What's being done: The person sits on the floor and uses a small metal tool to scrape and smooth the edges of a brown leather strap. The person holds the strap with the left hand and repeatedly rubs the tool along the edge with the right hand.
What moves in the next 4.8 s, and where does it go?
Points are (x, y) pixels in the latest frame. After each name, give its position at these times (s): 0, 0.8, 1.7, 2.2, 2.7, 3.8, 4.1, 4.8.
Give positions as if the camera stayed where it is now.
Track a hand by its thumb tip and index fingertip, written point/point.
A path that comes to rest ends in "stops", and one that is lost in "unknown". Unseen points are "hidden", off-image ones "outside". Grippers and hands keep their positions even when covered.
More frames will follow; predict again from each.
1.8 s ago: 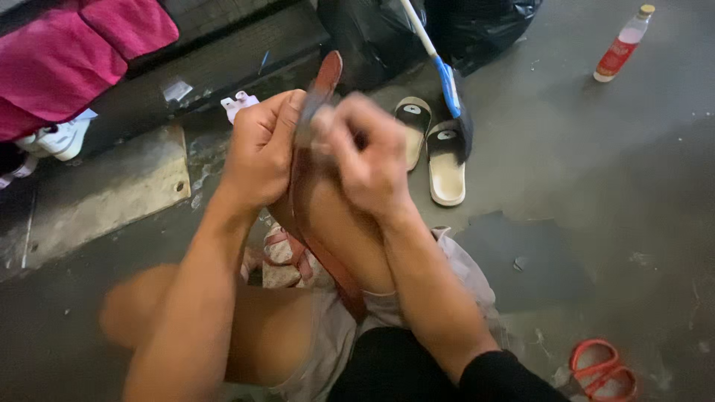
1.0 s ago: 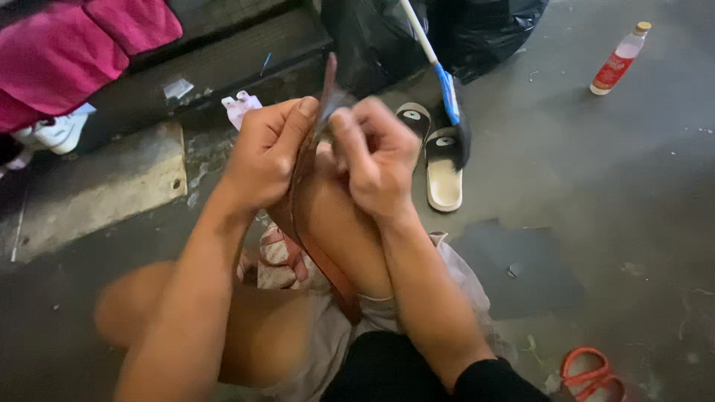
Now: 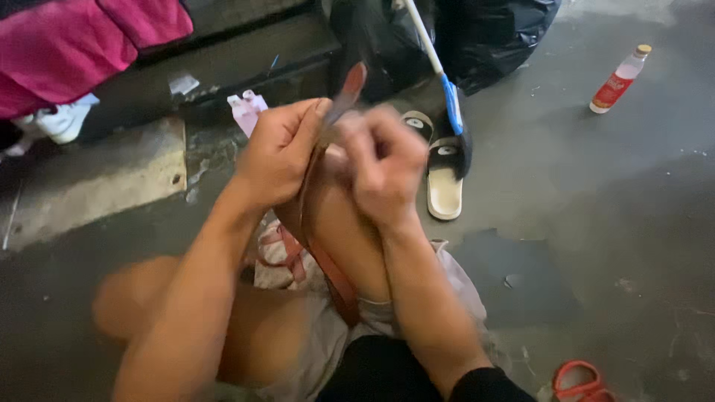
brown leather strap: (303, 207) (305, 211) (298, 218) (301, 212) (301, 219) stops
small gray folded sanding tool: (338, 114) (329, 126) (412, 84) (383, 113) (401, 106) (407, 102) (349, 123) (360, 108)
left hand: (324, 103)/(316, 149) (319, 102)/(316, 148) (324, 107)/(320, 155) (328, 122)/(328, 150) (330, 131)/(331, 155) (334, 126)/(325, 157) (326, 120)/(329, 148) (324, 114)/(322, 155)
right hand: (348, 120)/(351, 147) (338, 128)/(348, 153) (419, 87)/(402, 113) (393, 112)/(384, 146) (412, 106)/(404, 136) (419, 101)/(406, 129) (358, 124)/(363, 152) (367, 111)/(361, 142)

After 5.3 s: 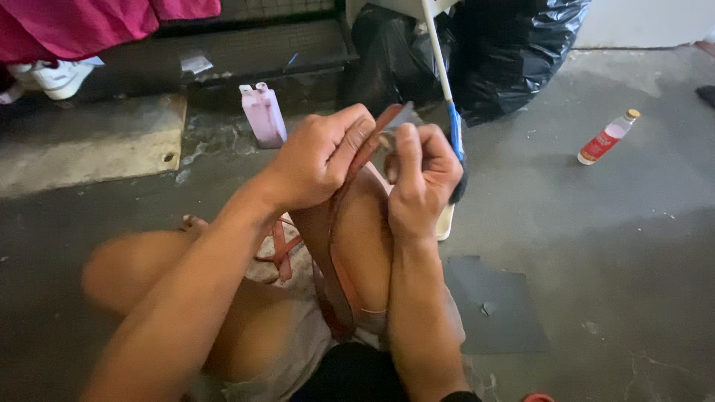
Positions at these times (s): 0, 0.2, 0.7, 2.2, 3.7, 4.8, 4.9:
small gray folded sanding tool: (399, 121) (394, 124) (440, 121) (394, 130) (448, 122) (406, 134) (396, 137)
right hand: (406, 126)/(394, 155) (400, 129)/(388, 157) (450, 126)/(430, 150) (399, 134)/(390, 163) (459, 131)/(437, 150) (415, 137)/(397, 160) (398, 138)/(387, 160)

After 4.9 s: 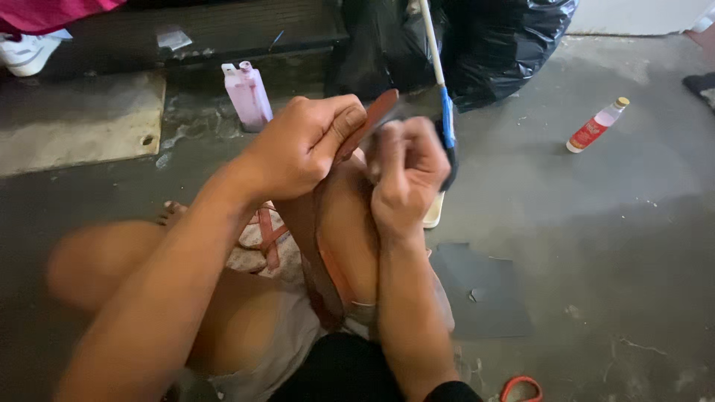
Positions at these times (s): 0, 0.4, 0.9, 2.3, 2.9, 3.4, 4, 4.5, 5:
small gray folded sanding tool: (385, 121) (410, 119) (373, 122) (390, 116) (379, 125) (381, 122) (383, 119) (366, 138) (372, 126)
right hand: (388, 121)/(376, 145) (426, 120)/(403, 144) (377, 126)/(375, 154) (398, 122)/(389, 149) (381, 127)/(382, 159) (384, 129)/(381, 162) (387, 122)/(382, 156) (366, 140)/(365, 168) (376, 128)/(373, 158)

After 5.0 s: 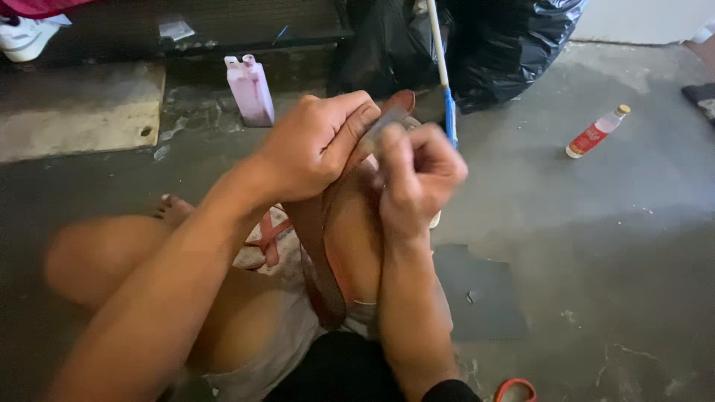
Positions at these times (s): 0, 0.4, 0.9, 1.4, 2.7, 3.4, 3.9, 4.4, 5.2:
brown leather strap: (317, 212) (320, 211) (318, 211) (320, 209) (311, 211) (314, 211) (316, 211) (314, 211) (354, 253)
small gray folded sanding tool: (385, 126) (384, 128) (391, 125) (371, 133) (404, 118) (381, 131) (407, 114) (454, 114) (432, 111)
left hand: (373, 104)/(355, 145) (373, 103)/(355, 142) (373, 109)/(355, 147) (370, 99)/(354, 141) (381, 111)/(355, 153) (374, 105)/(352, 149) (374, 103)/(358, 149) (370, 105)/(354, 151) (369, 178)/(384, 111)
right hand: (390, 128)/(385, 159) (387, 131)/(383, 159) (393, 129)/(384, 155) (377, 135)/(375, 161) (409, 127)/(396, 154) (386, 136)/(386, 164) (416, 115)/(399, 146) (463, 127)/(443, 137) (439, 120)/(430, 123)

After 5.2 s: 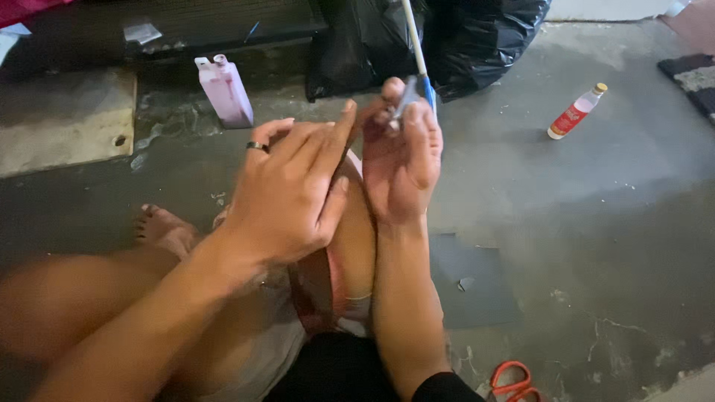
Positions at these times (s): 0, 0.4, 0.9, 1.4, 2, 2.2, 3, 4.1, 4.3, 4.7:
brown leather strap: (333, 255) (344, 238) (323, 233) (320, 230) (313, 221) (311, 223) (304, 225) (292, 221) stops
small gray folded sanding tool: (403, 103) (362, 120) (373, 122) (365, 115) (374, 113) (378, 114) (382, 104) (399, 95) (398, 97) (389, 100)
left hand: (343, 176)/(353, 106) (333, 157)/(339, 107) (345, 163)/(350, 150) (344, 160)/(345, 154) (342, 151)/(364, 150) (343, 154)/(374, 134) (347, 152)/(369, 151) (341, 151)/(388, 117) (340, 150)/(393, 116) (352, 157)/(375, 124)
right hand: (411, 112)/(402, 116) (366, 121)/(374, 149) (378, 126)/(384, 156) (370, 120)/(376, 151) (380, 121)/(381, 155) (383, 120)/(383, 152) (387, 109)/(386, 148) (402, 105)/(396, 142) (406, 105)/(401, 139) (398, 106)/(393, 135)

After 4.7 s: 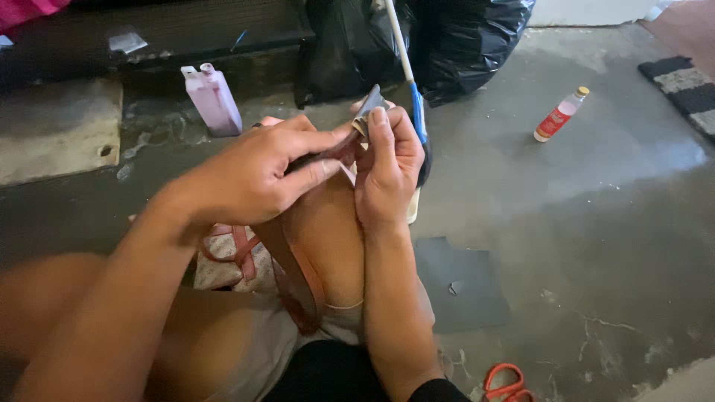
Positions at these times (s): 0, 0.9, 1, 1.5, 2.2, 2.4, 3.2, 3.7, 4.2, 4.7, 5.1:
small gray folded sanding tool: (369, 107) (364, 108) (364, 110) (383, 108) (368, 105) (364, 105) (361, 112) (358, 106) (348, 112) (360, 99) (347, 116)
left hand: (334, 165)/(357, 131) (326, 153)/(363, 120) (321, 154)/(356, 118) (323, 164)/(369, 120) (329, 156)/(364, 121) (328, 154)/(359, 121) (329, 154)/(366, 109) (322, 146)/(360, 99) (318, 147)/(352, 109) (322, 147)/(365, 113) (316, 148)/(358, 116)
right hand: (378, 113)/(374, 142) (372, 114)/(365, 149) (366, 121)/(363, 150) (389, 119)/(380, 150) (378, 116)/(368, 150) (373, 113)/(363, 148) (369, 120)/(367, 153) (364, 113)/(358, 146) (353, 120)/(351, 153) (367, 104)/(361, 146) (354, 119)/(358, 163)

